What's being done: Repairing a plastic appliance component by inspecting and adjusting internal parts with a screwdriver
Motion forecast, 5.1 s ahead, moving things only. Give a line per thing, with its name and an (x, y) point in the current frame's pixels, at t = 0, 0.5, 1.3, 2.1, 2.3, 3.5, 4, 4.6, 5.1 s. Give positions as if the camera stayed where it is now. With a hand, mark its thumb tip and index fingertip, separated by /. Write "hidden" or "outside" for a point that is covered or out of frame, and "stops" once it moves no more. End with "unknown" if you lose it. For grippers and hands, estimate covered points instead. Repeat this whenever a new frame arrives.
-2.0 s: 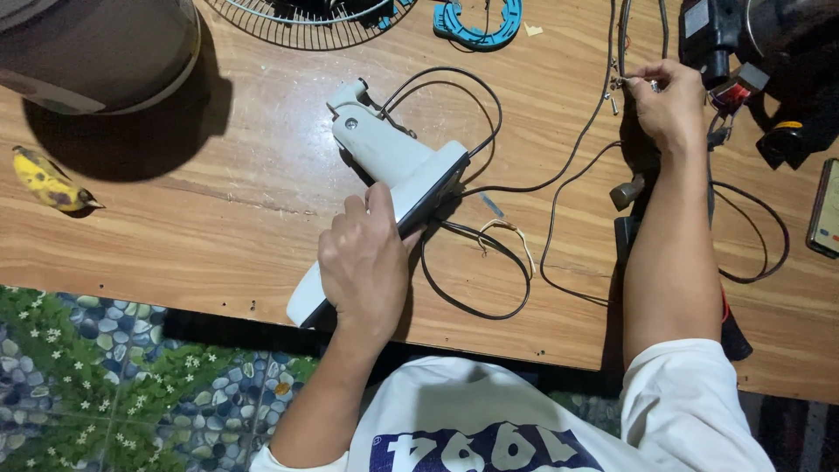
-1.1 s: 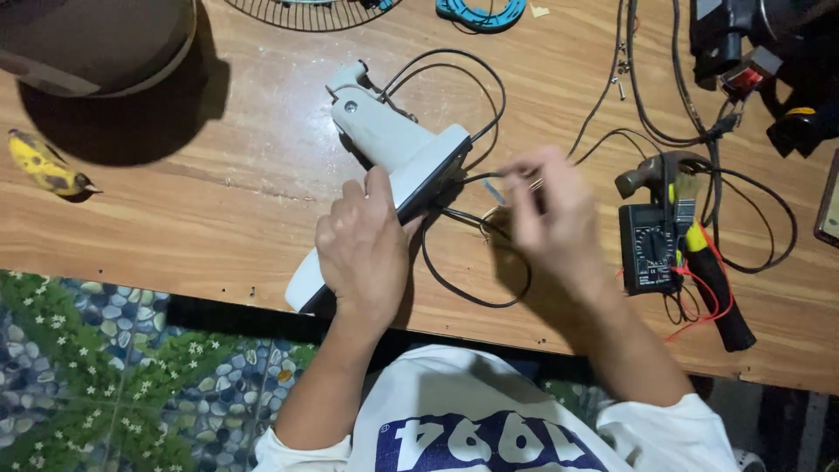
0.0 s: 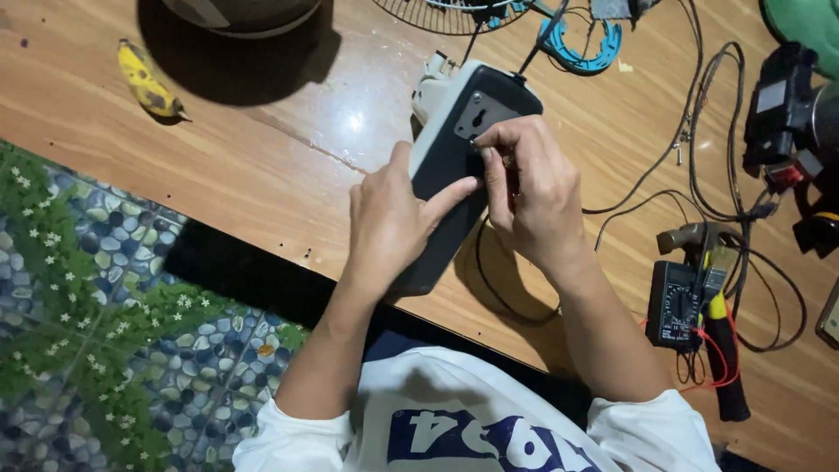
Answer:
white plastic fan base with black bottom plate: (452, 160) (453, 158) (468, 157) (470, 162) (471, 161) (498, 155) (500, 153) (499, 152) (485, 152)
small metal screw: (473, 142) (464, 130) hidden (504, 129) (505, 131) hidden hidden hidden (529, 138)
left hand: (476, 176)/(418, 168) (467, 181)/(417, 170) (478, 188)/(435, 173) (495, 181)/(439, 174) (497, 180)/(440, 174) (516, 186)/(473, 170) (520, 187)/(479, 169) (522, 188)/(476, 170) (516, 186)/(461, 174)
right hand: (490, 145)/(481, 143) (480, 130)/(472, 128) (492, 144)/(485, 140) (511, 136)/(510, 131) (514, 138)/(511, 134) (545, 145)/(542, 146) (549, 150)/(550, 156) (551, 148)/(543, 176) (659, 158)/(653, 136)

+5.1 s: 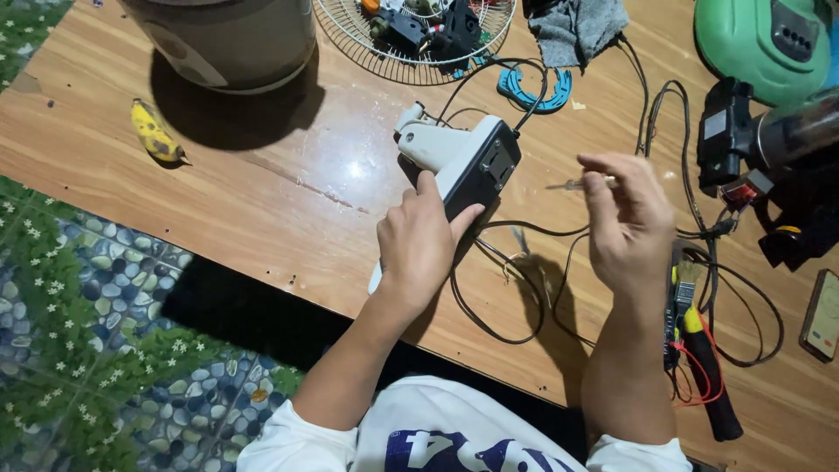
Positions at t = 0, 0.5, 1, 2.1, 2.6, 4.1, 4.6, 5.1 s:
clear-handled screwdriver: (586, 184) (558, 199) (546, 201) (537, 204) (541, 204) (542, 196) stops
right hand: (588, 175)/(580, 157) (558, 210)/(572, 198) (554, 212)/(565, 208) (530, 217)/(548, 209) (541, 212)/(557, 204) (538, 202)/(550, 198) (543, 200)/(556, 198) (543, 194)/(550, 195)

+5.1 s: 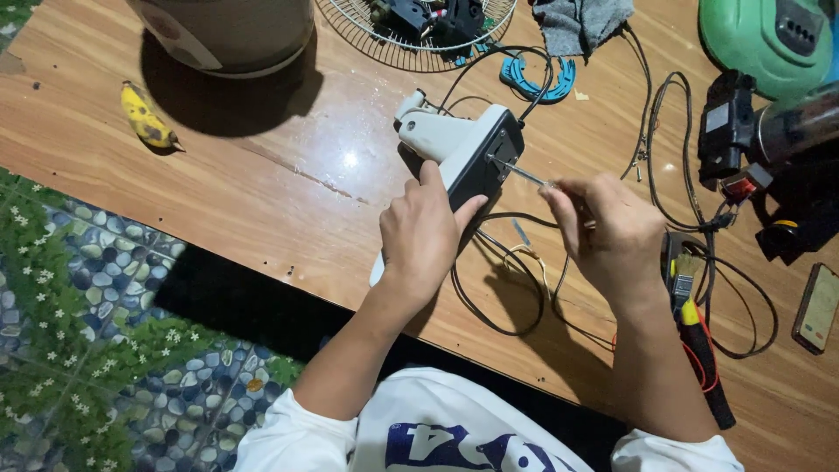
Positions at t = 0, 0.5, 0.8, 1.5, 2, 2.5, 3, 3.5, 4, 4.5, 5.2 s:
right hand: (549, 186)/(556, 187) (547, 197)/(557, 187) (550, 183)/(556, 181) (554, 183)/(561, 181) (547, 192)/(564, 178) (552, 185)/(566, 186) (567, 172)/(576, 171) (550, 186)/(573, 171) (563, 173)/(578, 176) (545, 188)/(574, 165) (544, 186)/(564, 173)

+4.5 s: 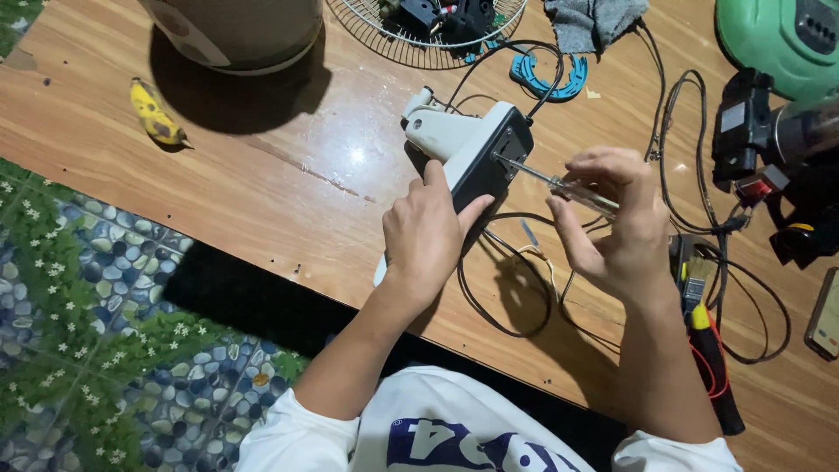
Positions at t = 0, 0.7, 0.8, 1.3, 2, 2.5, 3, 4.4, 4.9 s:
white plastic fan base with black bottom plate: (458, 170) (460, 170) (459, 170) (458, 169) (453, 167) (452, 167) (453, 169) (448, 214) (444, 215)
clear-handled screwdriver: (557, 184) (560, 183) (558, 177) (558, 177) (552, 184) (544, 185) (548, 189) (549, 249) (586, 260)
small metal screw: (496, 155) (498, 155) (497, 155) (496, 155) (491, 155) (489, 153) (491, 156) (431, 161) (418, 164)
left hand: (490, 200)/(438, 192) (493, 201)/(440, 194) (492, 201)/(442, 193) (492, 199)/(440, 192) (487, 198)/(434, 190) (487, 199)/(434, 191) (487, 196)/(435, 190) (462, 201)/(422, 213) (459, 196)/(425, 211)
right hand: (554, 189)/(585, 166) (553, 187)/(574, 175) (568, 179)/(577, 178) (562, 181)/(567, 175) (540, 197)/(571, 176) (548, 194)/(557, 180) (551, 186)/(554, 186) (546, 254)/(553, 245) (514, 282)/(540, 236)

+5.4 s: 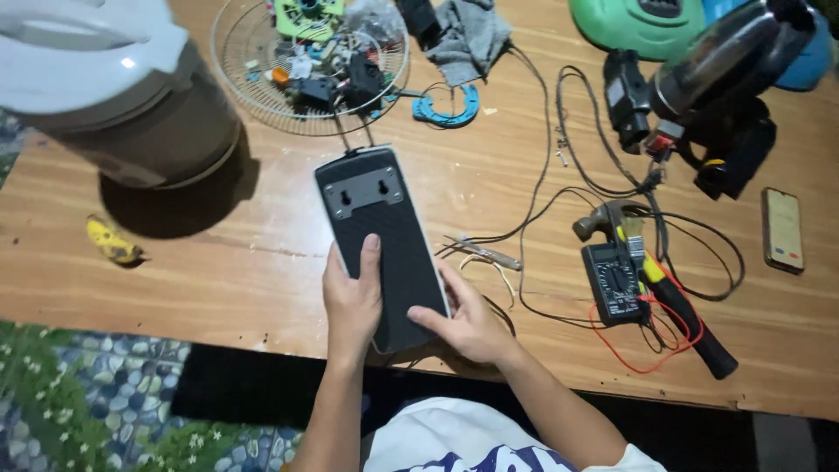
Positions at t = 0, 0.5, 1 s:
white plastic fan base with black bottom plate: (383, 249) (393, 213) (359, 225)
left hand: (370, 228)/(370, 241) (363, 254)/(358, 230) (424, 252)/(415, 261)
right hand: (403, 315)/(413, 255) (435, 278)/(454, 232) (434, 286)/(425, 256)

